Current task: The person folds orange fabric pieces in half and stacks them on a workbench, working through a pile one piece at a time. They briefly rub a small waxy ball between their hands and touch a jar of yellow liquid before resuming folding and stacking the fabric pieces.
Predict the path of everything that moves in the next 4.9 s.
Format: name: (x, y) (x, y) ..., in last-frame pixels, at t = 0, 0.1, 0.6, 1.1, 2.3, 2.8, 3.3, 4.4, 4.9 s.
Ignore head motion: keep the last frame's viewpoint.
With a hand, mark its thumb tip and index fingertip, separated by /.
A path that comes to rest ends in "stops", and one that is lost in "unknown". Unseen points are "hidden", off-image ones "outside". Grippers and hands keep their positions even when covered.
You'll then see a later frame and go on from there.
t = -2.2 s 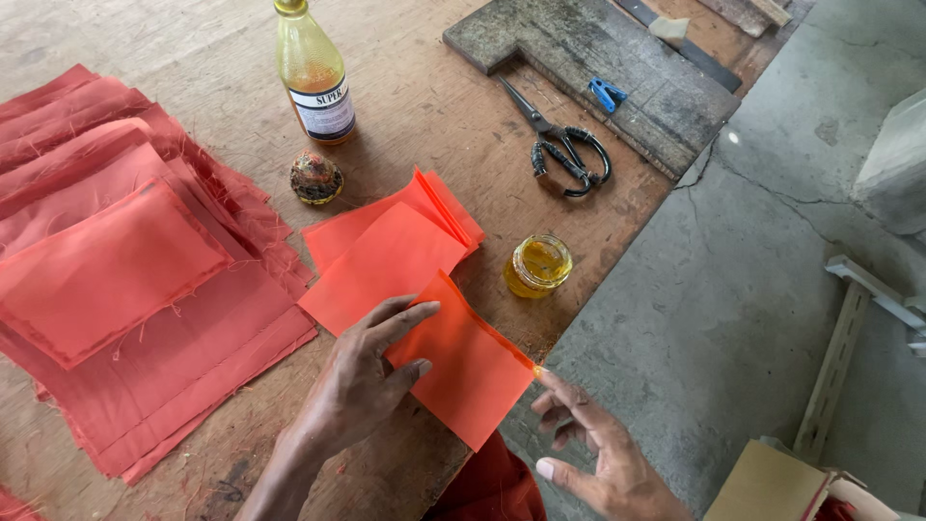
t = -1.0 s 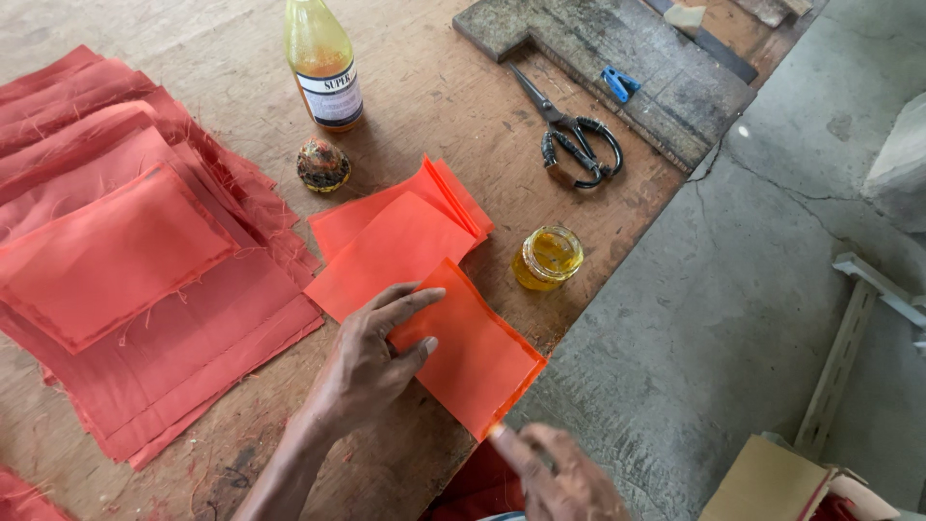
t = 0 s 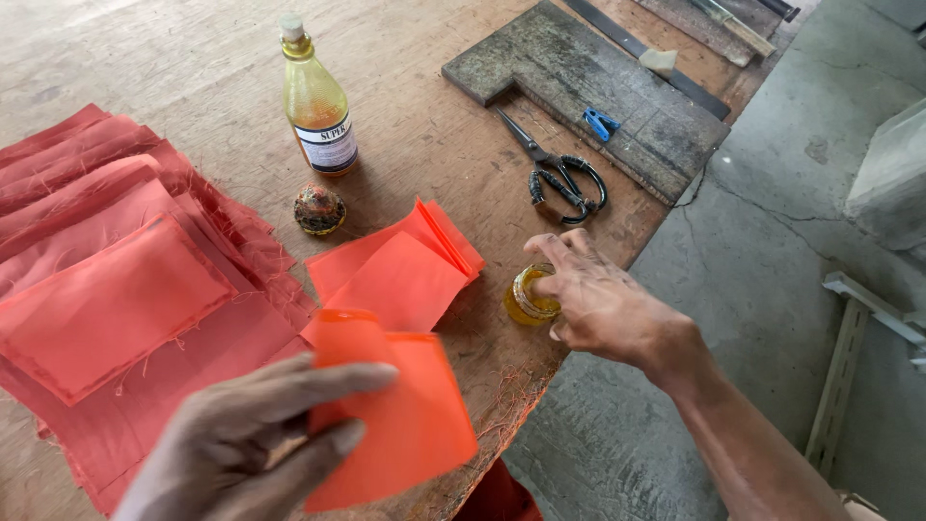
bright orange fabric rectangle: (383, 412) (359, 391) (430, 363) (463, 419) (460, 434) (456, 435) (443, 442) stops
left hand: (351, 439)/(377, 381) (319, 430)/(331, 354) (441, 427)/(419, 350) (449, 486)/(427, 431) (438, 505)/(424, 434) (429, 513)/(419, 441) (410, 462)/(377, 392) (460, 366)/(444, 336) (500, 389)/(485, 326)
right hand: (565, 337)/(538, 311) (578, 323)/(549, 306) (679, 341)/(698, 296) (586, 484)/(591, 408) outside/(536, 433) outside/(449, 512) outside (544, 509)/(505, 456) outside

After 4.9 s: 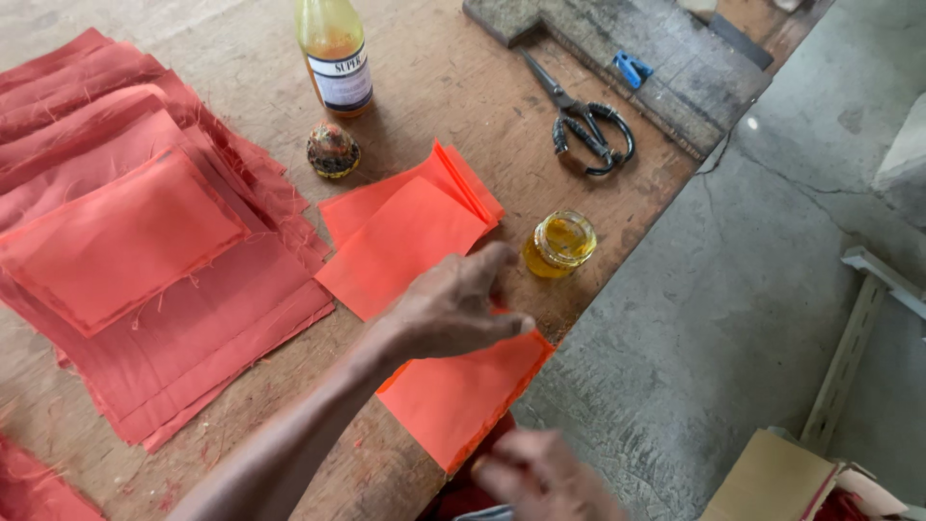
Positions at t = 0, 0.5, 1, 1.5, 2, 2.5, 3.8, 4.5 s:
bright orange fabric rectangle: (463, 382) (481, 404) (561, 410) (481, 350) (594, 432) (491, 346) (468, 344) (465, 369)
left hand: (524, 327)/(509, 266) (504, 372)/(506, 367) (556, 390)/(553, 363) (453, 316)/(454, 303) (586, 422)/(586, 407) (462, 312)/(459, 305) (438, 308)/(435, 304) (451, 356)/(453, 327)
right hand: (492, 496)/(477, 464) (592, 292)/(566, 242) (627, 260)/(592, 223) (702, 320)/(744, 260) (788, 443)/(883, 377) (612, 437)/(617, 360) (536, 469)/(509, 411) (527, 518)/(515, 461)

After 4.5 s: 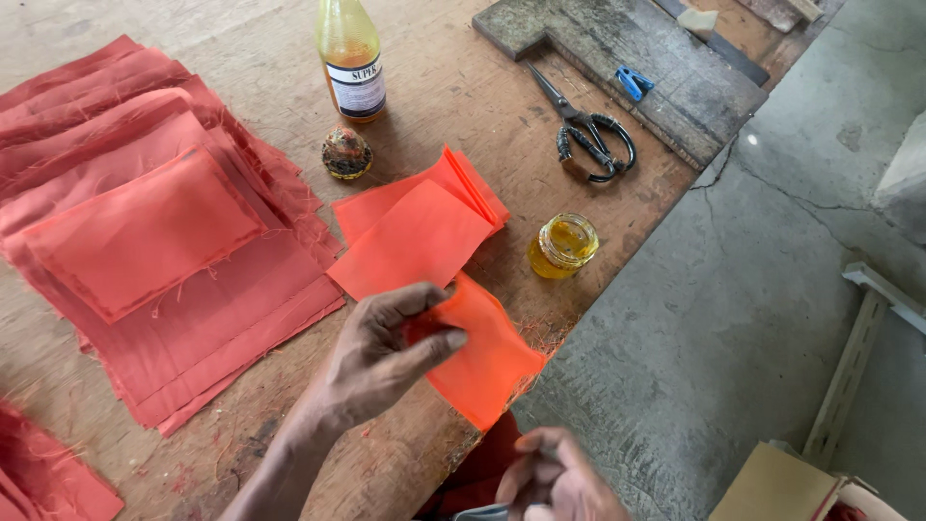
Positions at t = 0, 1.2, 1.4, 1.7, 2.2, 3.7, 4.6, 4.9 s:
bright orange fabric rectangle: (475, 350) outside outside (192, 487) (231, 487) outside (198, 506) (194, 505)
red fabric panel with black zipper: hidden outside outside outside outside (278, 494) stops
left hand: (462, 337)/(463, 311) outside outside outside outside outside outside/(118, 504) outside/(118, 510)
right hand: (530, 501)/(518, 449) outside/(271, 372) outside/(233, 333) (187, 490)/(186, 330) (250, 489)/(221, 341) (244, 508)/(251, 393) (237, 475)/(232, 380) (232, 474)/(228, 376)

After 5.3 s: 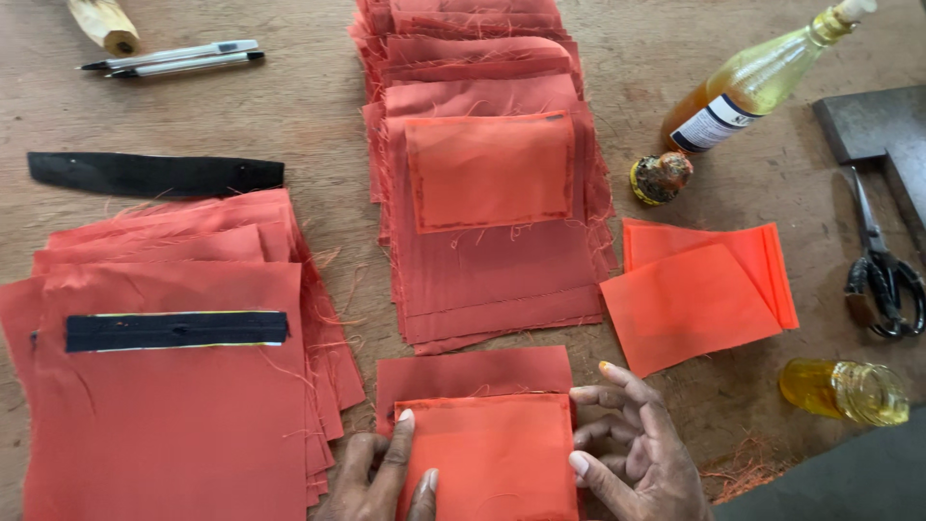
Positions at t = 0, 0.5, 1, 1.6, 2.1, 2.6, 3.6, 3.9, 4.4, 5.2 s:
bright orange fabric rectangle: (486, 460) (486, 457) (487, 457) (490, 471) (489, 479) (492, 479) (488, 479) (486, 480) (481, 489) (487, 477)
left hand: (426, 476)/(402, 413) (427, 476)/(401, 415) (429, 476)/(402, 411) (379, 473)/(405, 415) outside/(402, 425) outside/(405, 420) outside/(407, 422) outside/(403, 423) (376, 504)/(380, 411) outside/(557, 508)
right hand: (576, 455)/(606, 364) (586, 451)/(606, 389) (588, 447)/(603, 382) (605, 458)/(593, 391) (584, 498)/(589, 401) (601, 513)/(596, 404) outside/(587, 412) outside/(584, 412) outside/(578, 413) outside/(584, 413)

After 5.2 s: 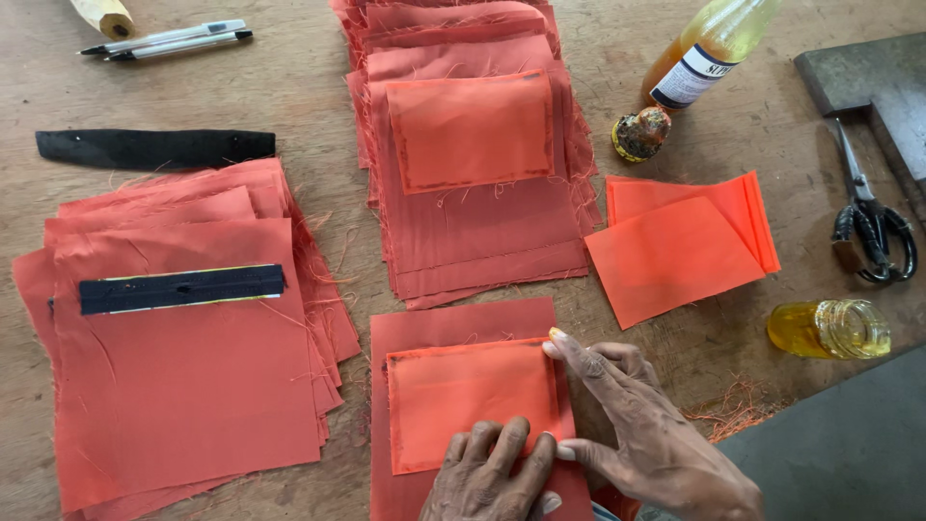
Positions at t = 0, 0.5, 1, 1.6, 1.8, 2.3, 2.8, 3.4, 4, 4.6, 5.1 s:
left hand: (556, 503)/(543, 437) (552, 506)/(551, 444) (549, 482)/(552, 446) (534, 470)/(556, 444) (531, 468)/(558, 443) (525, 458)/(536, 441) (521, 445)/(531, 436) (523, 466)/(543, 439) (504, 474)/(507, 424) (501, 447)/(503, 386) (379, 374)/(387, 353)
right hand: (562, 453)/(558, 332) (565, 366)/(552, 300) (618, 222)/(675, 125) (385, 278)/(396, 189) (371, 254)/(391, 163) (277, 239)/(286, 147) (367, 242)/(321, 279) (471, 202)/(422, 174) (582, 423)/(580, 369) (658, 300)/(648, 264) (551, 413)/(548, 360)

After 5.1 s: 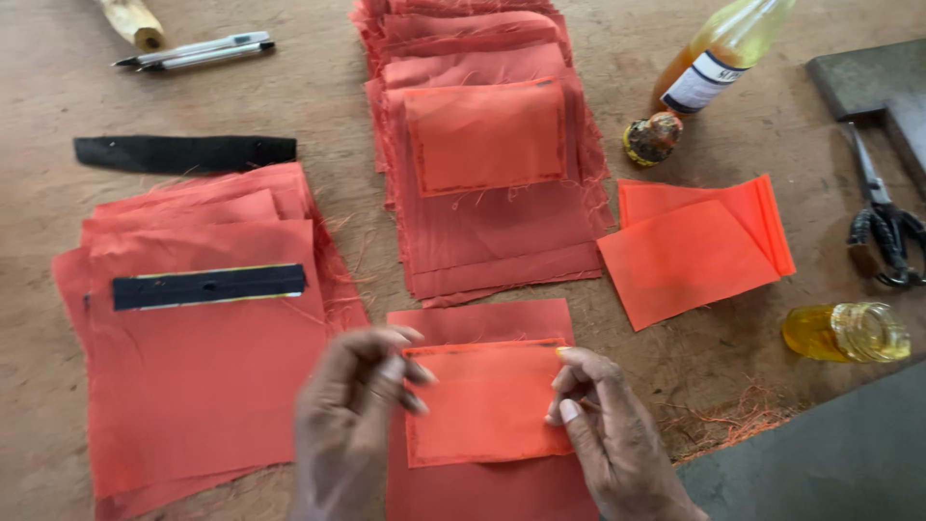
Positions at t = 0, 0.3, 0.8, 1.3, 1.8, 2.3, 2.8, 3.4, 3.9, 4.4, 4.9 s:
left hand: (399, 365)/(407, 345) (378, 346)/(398, 329) (356, 365)/(360, 329) (533, 430)/(528, 376) (549, 402)/(555, 353) (474, 449)/(469, 447) (444, 486)/(444, 464) (536, 494)/(526, 444) (595, 395)/(579, 406) (614, 426)/(600, 391) (637, 474)/(610, 386)
right hand: (565, 408)/(562, 355) (577, 407)/(579, 360) (571, 422)/(568, 376) (587, 418)/(582, 375) (664, 432)/(656, 389) (610, 443)/(572, 417) (549, 425)/(511, 407) (766, 397)/(697, 342) (731, 367)/(634, 306) (723, 329)/(639, 269) (861, 390)/(755, 261)

